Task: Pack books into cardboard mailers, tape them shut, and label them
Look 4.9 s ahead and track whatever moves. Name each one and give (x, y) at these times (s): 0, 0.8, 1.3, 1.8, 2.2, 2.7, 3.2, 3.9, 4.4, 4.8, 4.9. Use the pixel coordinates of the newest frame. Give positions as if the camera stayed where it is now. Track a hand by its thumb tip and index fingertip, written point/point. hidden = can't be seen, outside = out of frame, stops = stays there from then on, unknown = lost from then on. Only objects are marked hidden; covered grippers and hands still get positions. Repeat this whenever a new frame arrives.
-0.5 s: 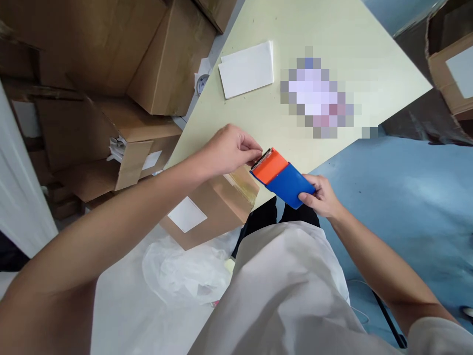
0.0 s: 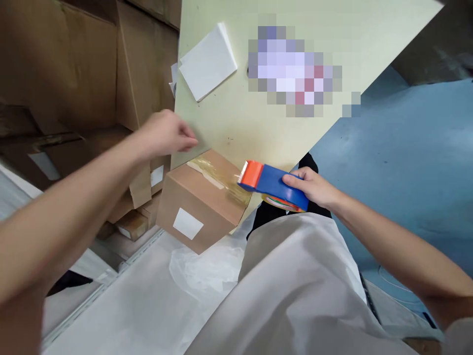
blue and orange tape dispenser: (272, 185) (268, 178) (269, 199) (263, 200) (261, 200) (267, 217) (211, 143) (261, 180) (249, 166) (283, 186) (285, 193)
taped cardboard mailer box: (203, 200) (203, 200) (203, 200) (203, 200) (203, 200) (200, 211) (182, 201) (178, 204) (174, 201) (172, 202) (171, 203)
left hand: (211, 148)/(201, 149) (240, 165)/(237, 168) (219, 166)/(211, 166) (227, 180)/(222, 168) (218, 208)/(228, 180) (204, 217)/(216, 183) (164, 165)/(140, 131) (178, 175)/(156, 139) (199, 192)/(188, 166) (186, 184)/(176, 162) (184, 183)/(175, 162)
right hand: (276, 178)/(282, 192) (280, 182)/(290, 191) (275, 190)/(275, 208) (265, 192)/(269, 208) (262, 191)/(266, 206) (269, 201)/(266, 211) (203, 117)/(203, 139) (255, 161)/(249, 172) (242, 142)/(239, 156) (274, 160)/(268, 175) (280, 169)/(272, 183)

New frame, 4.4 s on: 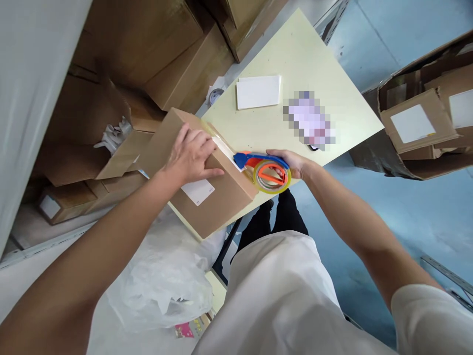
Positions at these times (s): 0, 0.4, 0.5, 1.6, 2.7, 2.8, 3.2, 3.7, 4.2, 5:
blue and orange tape dispenser: (266, 171) (289, 193) (288, 199) (284, 210) (268, 187) (277, 206) (259, 164) (264, 161) (268, 158) (233, 126)
taped cardboard mailer box: (198, 175) (192, 176) (190, 176) (181, 191) (186, 179) (186, 177) (182, 179) (176, 190) (179, 195) (185, 200)
left hand: (226, 174)/(217, 152) (218, 163)/(208, 145) (217, 162)/(206, 144) (202, 164)/(182, 137) unknown
right hand: (268, 151)/(261, 160) (288, 172)/(280, 182) (289, 180)/(280, 189) (282, 190)/(276, 199) (265, 174)/(258, 183) (272, 192)/(262, 194) (259, 155)/(252, 165) unknown

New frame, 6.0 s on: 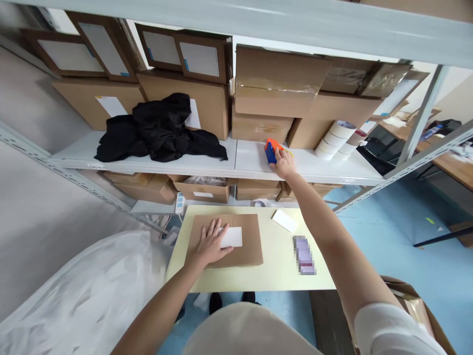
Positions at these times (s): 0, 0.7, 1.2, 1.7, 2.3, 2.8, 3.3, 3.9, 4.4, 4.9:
taped cardboard mailer box: (225, 240) (226, 237) (239, 244) (238, 237) stops
white shipping label: hidden hidden hidden hidden hidden hidden hidden (284, 215) (288, 208) (278, 200)
left hand: (230, 247)/(228, 224) (179, 254)/(191, 247) (205, 243)/(206, 239) (211, 231)/(211, 235) (206, 238)/(201, 227) (262, 231)/(264, 220) (283, 223)/(282, 217) (283, 219)/(280, 214) (286, 209)/(285, 210) (281, 199)/(274, 193)

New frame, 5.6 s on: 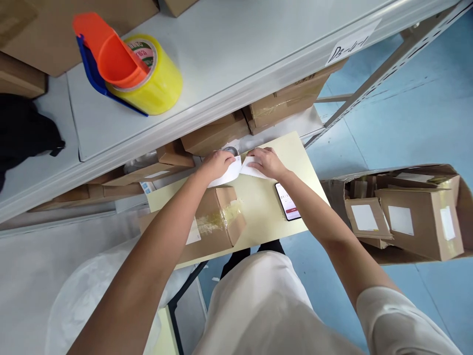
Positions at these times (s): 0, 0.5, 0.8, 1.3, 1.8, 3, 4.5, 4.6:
white shipping label: (227, 173) (219, 175) (210, 228) (109, 326) outside outside (140, 271) (147, 258)
label backing paper: hidden hidden hidden hidden hidden hidden (108, 265) (122, 240)
left hand: (234, 159)/(233, 163) (217, 160)/(218, 162) (203, 218)/(210, 211) (101, 354)/(132, 316) outside outside (79, 270)/(87, 271) (89, 246)/(96, 247)
right hand: (250, 163)/(247, 157) (247, 160)/(247, 142) (218, 215)/(220, 190) (114, 354)/(97, 341) outside outside (148, 283)/(162, 280) (159, 274)/(174, 272)

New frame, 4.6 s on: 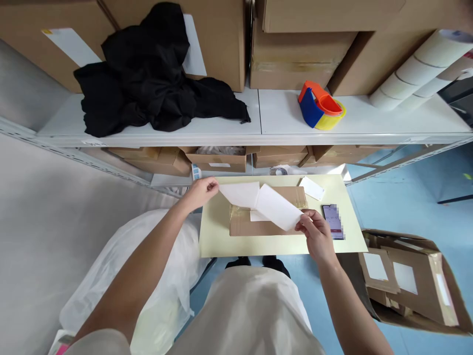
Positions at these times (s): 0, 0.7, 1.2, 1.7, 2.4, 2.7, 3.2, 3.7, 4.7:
taped cardboard mailer box: (268, 211) (268, 211) (268, 211) (268, 211) (268, 211) (268, 211) (268, 211) (268, 211) (307, 240)
white shipping label: (278, 207) (297, 222) (292, 219) (280, 219) (295, 235) (275, 219) (267, 209) (269, 209) (308, 238)
left hand: (217, 188)/(217, 191) (216, 163)/(218, 157) (218, 164)/(220, 167) (268, 217)/(263, 209) (276, 235)/(272, 238) (258, 218)/(257, 220) (250, 208)/(244, 201) (268, 231)/(264, 204) (267, 219)/(261, 205)
right hand: (302, 215)/(302, 220) (310, 232)/(308, 235) (303, 229)/(301, 231) (297, 222)/(296, 228) (314, 228)/(313, 233) (292, 214)/(292, 219) (282, 206)/(288, 195) (269, 220)/(276, 199) (384, 269)/(359, 252)

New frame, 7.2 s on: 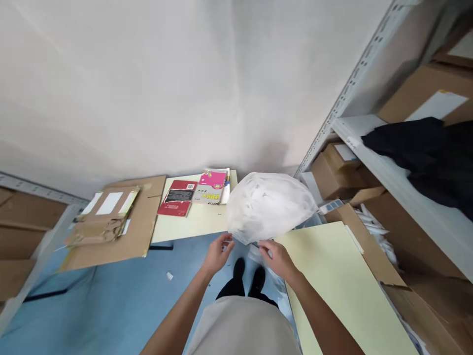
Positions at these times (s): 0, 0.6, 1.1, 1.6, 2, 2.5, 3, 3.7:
pink and white book: (211, 186) (211, 186) (214, 189) (212, 197) (203, 211) (209, 203) (194, 208) (232, 223)
left hand: (233, 242)/(232, 237) (196, 227)/(195, 223) unknown
right hand: (262, 251)/(256, 247) (212, 224)/(213, 214) (207, 203)/(212, 199) (208, 207)/(211, 206) (199, 215)/(203, 215) (196, 211)/(209, 205) (188, 190)/(192, 182) (240, 225)/(244, 217)

